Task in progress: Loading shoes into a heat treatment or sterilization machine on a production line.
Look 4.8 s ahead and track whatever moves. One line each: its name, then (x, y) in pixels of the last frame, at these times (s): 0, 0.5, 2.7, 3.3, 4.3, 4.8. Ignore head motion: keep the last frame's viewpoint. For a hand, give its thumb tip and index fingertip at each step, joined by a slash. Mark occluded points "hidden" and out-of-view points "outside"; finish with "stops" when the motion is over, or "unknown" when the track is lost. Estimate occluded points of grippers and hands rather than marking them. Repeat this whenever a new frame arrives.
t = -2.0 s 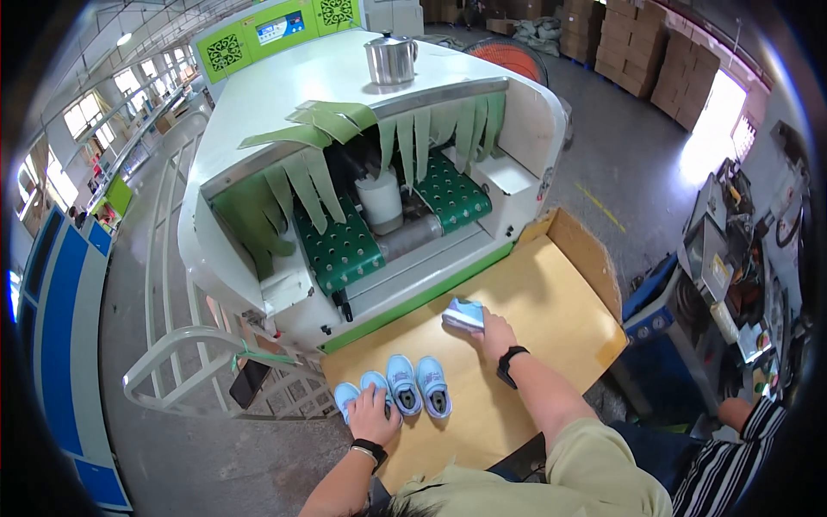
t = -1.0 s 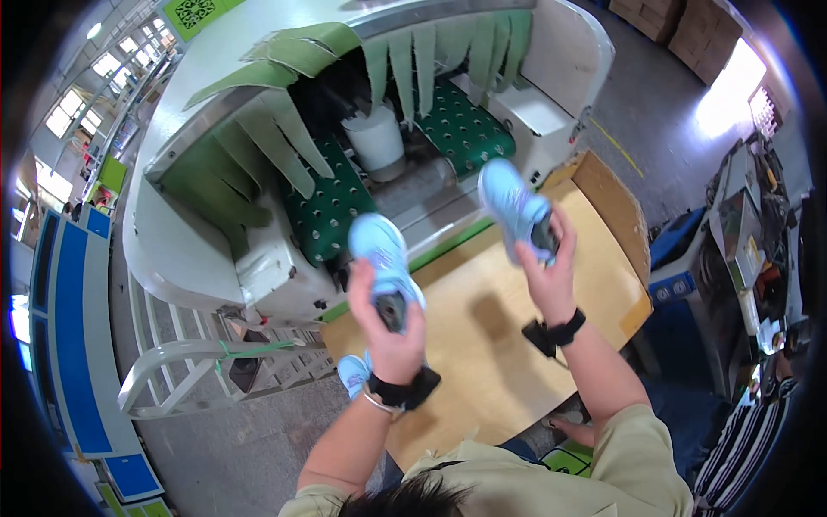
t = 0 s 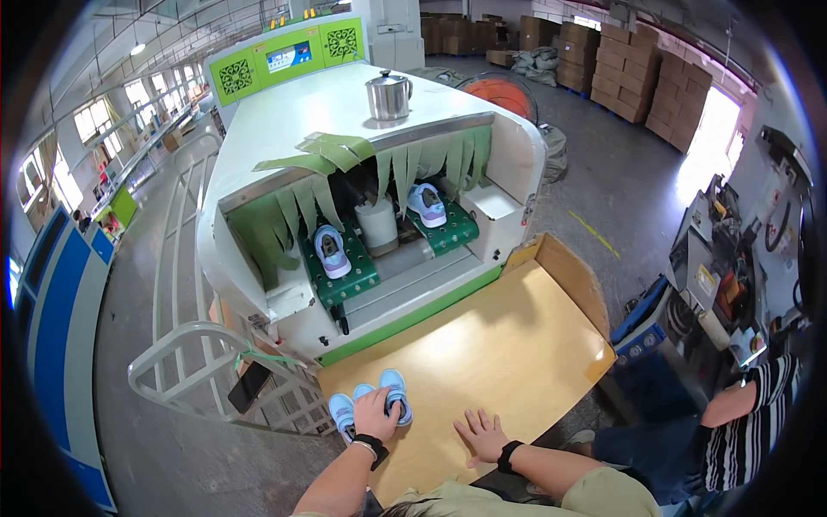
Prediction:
light blue child's sneaker: (364, 396) (364, 396) (364, 396) (364, 396) (372, 401) (390, 391)
light blue child's sneaker: (395, 396) (395, 396) (329, 246) (333, 239) stops
light blue child's sneaker: hidden hidden (432, 218) (417, 208) stops
light blue child's sneaker: hidden hidden hidden (536, 313) (522, 324) (423, 379)
left hand: (399, 405)/(389, 390) (397, 403)/(387, 388) (358, 274)/(325, 247) (393, 420)/(370, 395) (385, 428)/(363, 407) (405, 416)/(386, 393)

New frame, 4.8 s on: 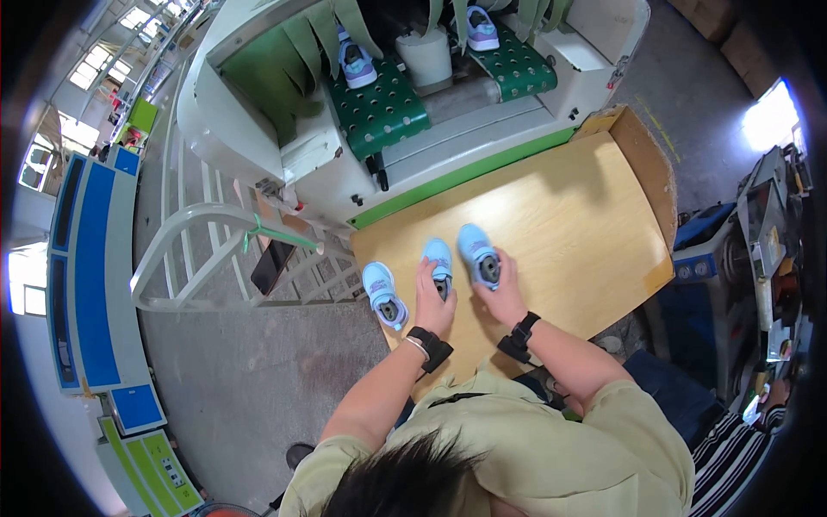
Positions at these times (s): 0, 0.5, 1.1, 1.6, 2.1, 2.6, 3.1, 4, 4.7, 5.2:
light blue child's sneaker: (384, 295) (384, 295) (383, 289) (418, 278) (420, 280) (420, 276) (425, 277) (376, 83) (372, 77) (372, 77)
light blue child's sneaker: (438, 265) (372, 75) (367, 69) (367, 69) (367, 69) (367, 69) (367, 69) (367, 69) hidden hidden
light blue child's sneaker: (479, 255) (508, 39) (494, 21) (494, 21) (494, 21) (494, 21) (494, 21) (494, 21) hidden hidden
light blue child's sneaker: hidden hidden hidden hidden (680, 300) (680, 300) (593, 165) (498, 46) stops
left hand: (450, 291)/(431, 263) (397, 109)/(360, 84) (409, 304)/(383, 281) (436, 294)/(416, 272) (438, 297)/(419, 275) (434, 301)/(416, 277) (451, 304)/(419, 273) (411, 98)/(358, 90) (445, 318)/(427, 284) (428, 338)/(422, 283)
right hand: (480, 284)/(501, 247) (519, 82)/(534, 48) (484, 344)/(475, 300) (486, 339)/(476, 296) (485, 343)/(476, 299) (525, 201)/(540, 173) (580, 157)/(608, 157) (509, 76)/(527, 43) (492, 348)/(496, 310) (472, 372)/(495, 349)

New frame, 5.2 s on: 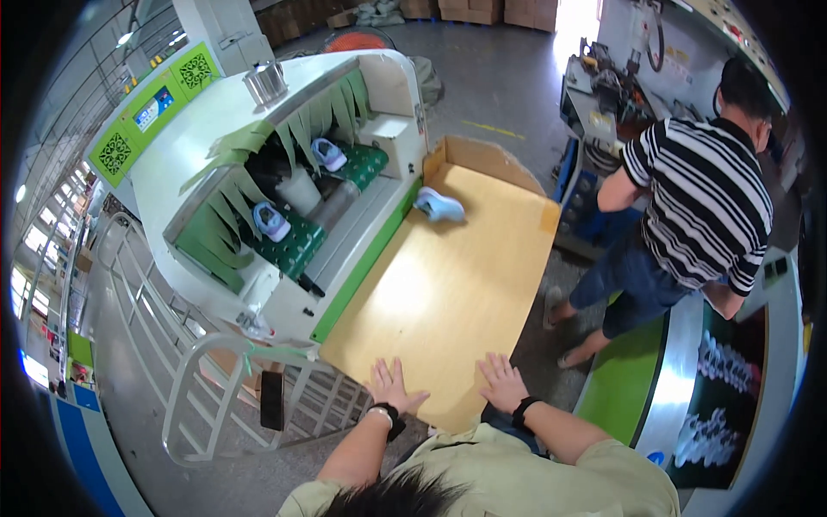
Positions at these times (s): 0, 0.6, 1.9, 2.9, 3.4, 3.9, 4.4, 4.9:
left hand: (428, 393)/(394, 360) (420, 374)/(394, 345) (419, 377)/(390, 344) (431, 388)/(401, 351) (420, 388)/(388, 351) (418, 383)/(389, 346) unknown
right hand: (481, 391)/(482, 363) (526, 493)/(533, 486) (515, 461)/(518, 464) (527, 468)/(528, 470) (519, 456)/(523, 456) (514, 465)/(518, 468) stops

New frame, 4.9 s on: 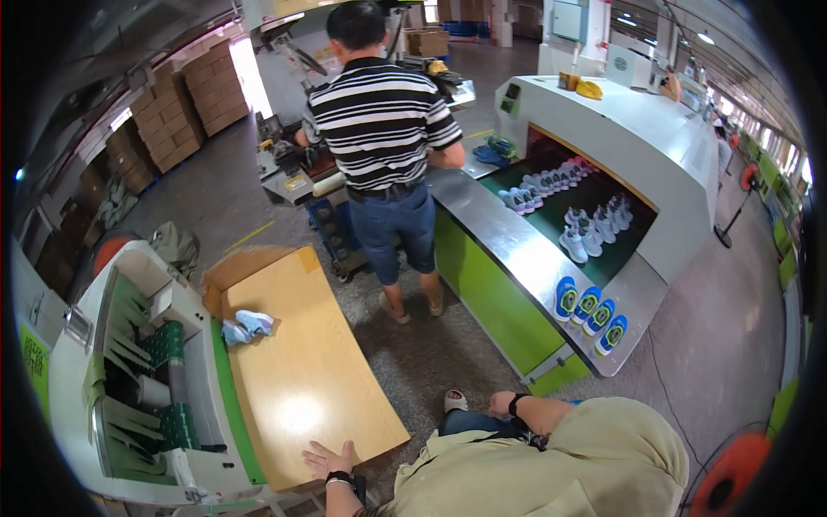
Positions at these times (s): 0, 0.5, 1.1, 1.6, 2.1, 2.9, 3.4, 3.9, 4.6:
light blue child's sneaker: (235, 333) (235, 333) (235, 333) (235, 333) (235, 333) (235, 333) (235, 333) (253, 346) (189, 356)
light blue child's sneaker: (255, 322) (255, 322) (255, 322) (255, 322) (255, 322) (254, 315) (284, 434) (284, 434) (196, 417)
light blue child's sneaker: hidden hidden (263, 301) (263, 301) (268, 302) (286, 455) (291, 458) (282, 457) (280, 455)
right hand: (488, 413)/(492, 411) (493, 409)/(498, 407) (502, 402)/(505, 400) (458, 364)/(460, 360) (285, 302)/(286, 289) (276, 326)/(260, 309) (304, 424)/(292, 422) (245, 348)/(234, 332) (213, 362)/(200, 342)

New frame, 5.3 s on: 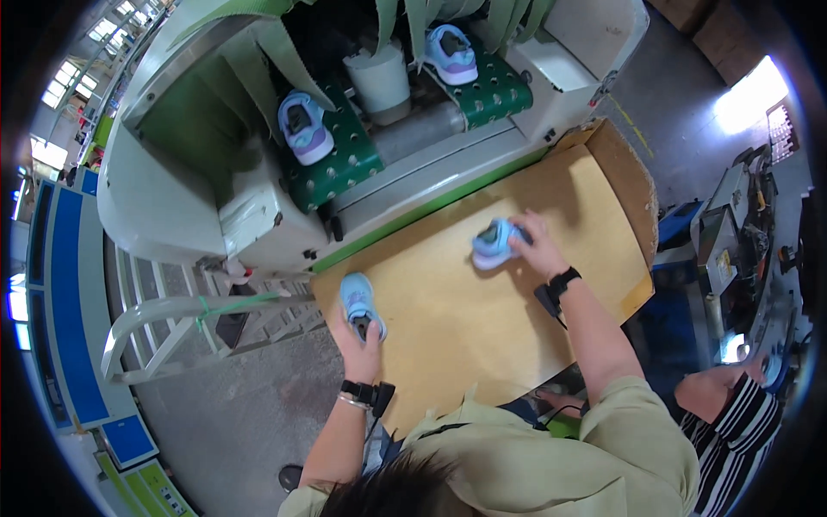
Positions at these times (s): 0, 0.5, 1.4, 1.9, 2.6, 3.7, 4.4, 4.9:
light blue child's sneaker: (360, 305) (393, 298) (275, 137) (275, 137) (275, 137) (275, 137) hidden hidden
light blue child's sneaker: (498, 243) (436, 284) (488, 51) (488, 51) (488, 51) (488, 51) hidden hidden
light blue child's sneaker: hidden hidden hidden (637, 226) (563, 205) (427, 302) (376, 309) (375, 310)
left hand: (375, 324)/(343, 302) (417, 313)/(386, 287) (400, 276)/(354, 238) (424, 361)/(380, 323) (423, 356)/(382, 318) (445, 317)/(419, 288) (403, 317)/(359, 291) (404, 320)/(359, 293)
right hand: (518, 233)/(516, 225) (438, 305)/(452, 266) (474, 231)/(484, 193) (455, 366)/(451, 331) (542, 214)/(570, 199) unknown

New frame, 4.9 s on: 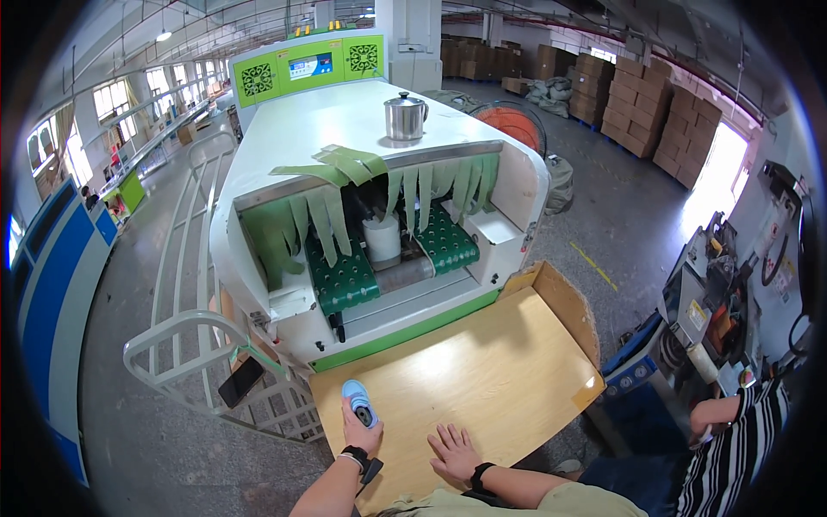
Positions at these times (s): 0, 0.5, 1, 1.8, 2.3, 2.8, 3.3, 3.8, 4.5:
light blue child's sneaker: (358, 402) (359, 402) (360, 402) (384, 367) (344, 250) stops
light blue child's sneaker: hidden (566, 367) (566, 367) (431, 374) (436, 222) (430, 218) stops
light blue child's sneaker: hidden hidden hidden hidden hidden hidden (471, 336) (471, 336) (430, 361)

